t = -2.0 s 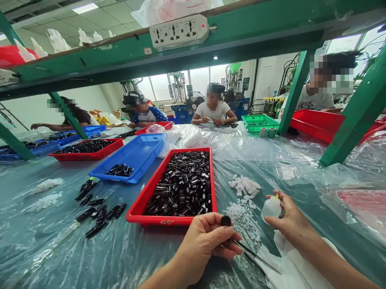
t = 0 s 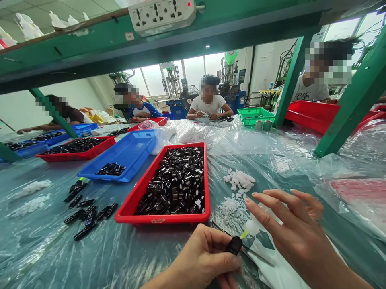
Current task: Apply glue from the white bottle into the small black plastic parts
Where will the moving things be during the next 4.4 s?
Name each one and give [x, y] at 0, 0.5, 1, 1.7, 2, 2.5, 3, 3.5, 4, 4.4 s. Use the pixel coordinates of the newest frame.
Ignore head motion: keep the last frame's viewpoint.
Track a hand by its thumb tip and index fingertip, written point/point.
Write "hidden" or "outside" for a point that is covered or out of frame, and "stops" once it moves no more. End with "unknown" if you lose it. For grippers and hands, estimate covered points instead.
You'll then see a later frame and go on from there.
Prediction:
small black plastic part: [234, 246] [235, 250] [235, 253] [236, 254] [236, 255] [237, 255] [235, 251] [234, 249] [231, 246] [229, 241]
left hand: [245, 263]/[243, 268] [245, 269]/[245, 270] [246, 271]/[248, 263] [246, 273]/[248, 265] [246, 274]/[248, 267] [246, 277]/[248, 276] [246, 264]/[245, 280] [245, 270]/[238, 241] [242, 268]/[238, 243] [240, 261]/[235, 239]
right hand: [274, 215]/[247, 205] [269, 218]/[246, 207] [272, 217]/[247, 209] [270, 217]/[248, 207] [268, 217]/[248, 207] [269, 218]/[248, 209] [270, 217]/[249, 207] [273, 213]/[249, 203] [280, 210]/[250, 201] [280, 211]/[251, 201]

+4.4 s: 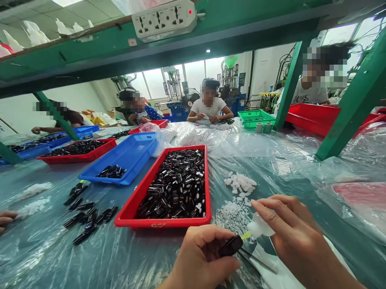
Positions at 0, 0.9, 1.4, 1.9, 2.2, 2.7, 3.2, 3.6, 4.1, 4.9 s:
small black plastic part: [230, 246] [230, 245] [230, 245] [228, 241] [226, 239] [234, 240] [232, 252] [233, 252] [232, 251] [229, 243]
left hand: [243, 267]/[237, 244] [243, 265]/[236, 243] [243, 262]/[235, 243] [240, 256]/[233, 237] [238, 252]/[227, 230] [236, 245]/[231, 242] [232, 233]/[227, 270] [232, 235]/[228, 272] [232, 234]/[231, 265] [229, 231]/[232, 254]
right hand: [283, 216]/[253, 205] [280, 216]/[253, 204] [280, 217]/[252, 205] [280, 218]/[251, 204] [283, 216]/[253, 202] [274, 215]/[250, 204] [270, 214]/[249, 210] [274, 213]/[249, 209] [277, 216]/[250, 208] [281, 216]/[251, 203]

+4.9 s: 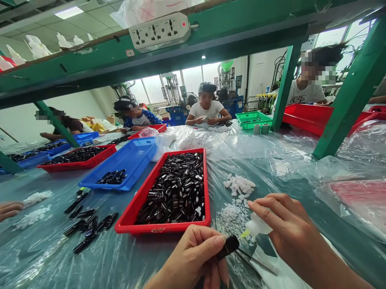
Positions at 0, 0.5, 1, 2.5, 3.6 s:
white glue bottle with yellow nozzle: [258, 225] [259, 217] [262, 208] [263, 214] [263, 214]
small black plastic part: [229, 246] [222, 235] [220, 230] [214, 222] [221, 229]
left hand: [228, 234]/[231, 257] [217, 226]/[225, 248] [218, 226]/[224, 234] [223, 224]/[221, 224] [230, 235]/[228, 234]
right hand: [279, 217]/[250, 205] [253, 225]/[245, 208] [252, 213]/[251, 202] [246, 272]/[247, 287] [242, 248]/[247, 266]

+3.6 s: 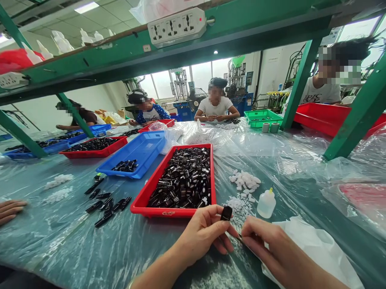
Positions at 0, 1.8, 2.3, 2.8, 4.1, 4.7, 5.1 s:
small black plastic part: [226, 215] [114, 211] hidden hidden hidden hidden hidden
small black plastic part: hidden hidden hidden [183, 190] [228, 233] [225, 231] [228, 233]
left hand: [235, 220]/[232, 220] [120, 212]/[117, 207] [183, 193]/[182, 187] [196, 188]/[191, 191] [236, 232]/[231, 228] [232, 232]/[231, 223] [237, 233]/[234, 228]

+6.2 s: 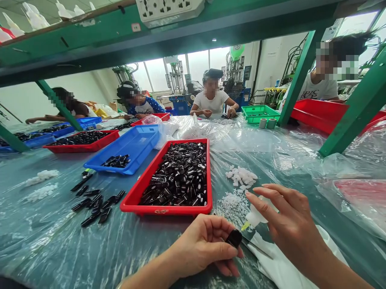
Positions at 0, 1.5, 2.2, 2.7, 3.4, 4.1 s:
white glue bottle with yellow nozzle: [256, 215] [258, 226] [260, 227] [261, 224] stops
small black plastic part: [234, 239] [236, 247] [237, 251] [235, 249] [230, 243] [231, 243]
left hand: [243, 251]/[238, 236] [240, 262]/[244, 249] [242, 268]/[248, 259] [240, 273]/[244, 245] [246, 269]/[242, 249] [248, 265]/[241, 251]
right hand: [273, 204]/[247, 196] [272, 216]/[250, 207] [278, 215]/[250, 210] [279, 212]/[251, 207] stops

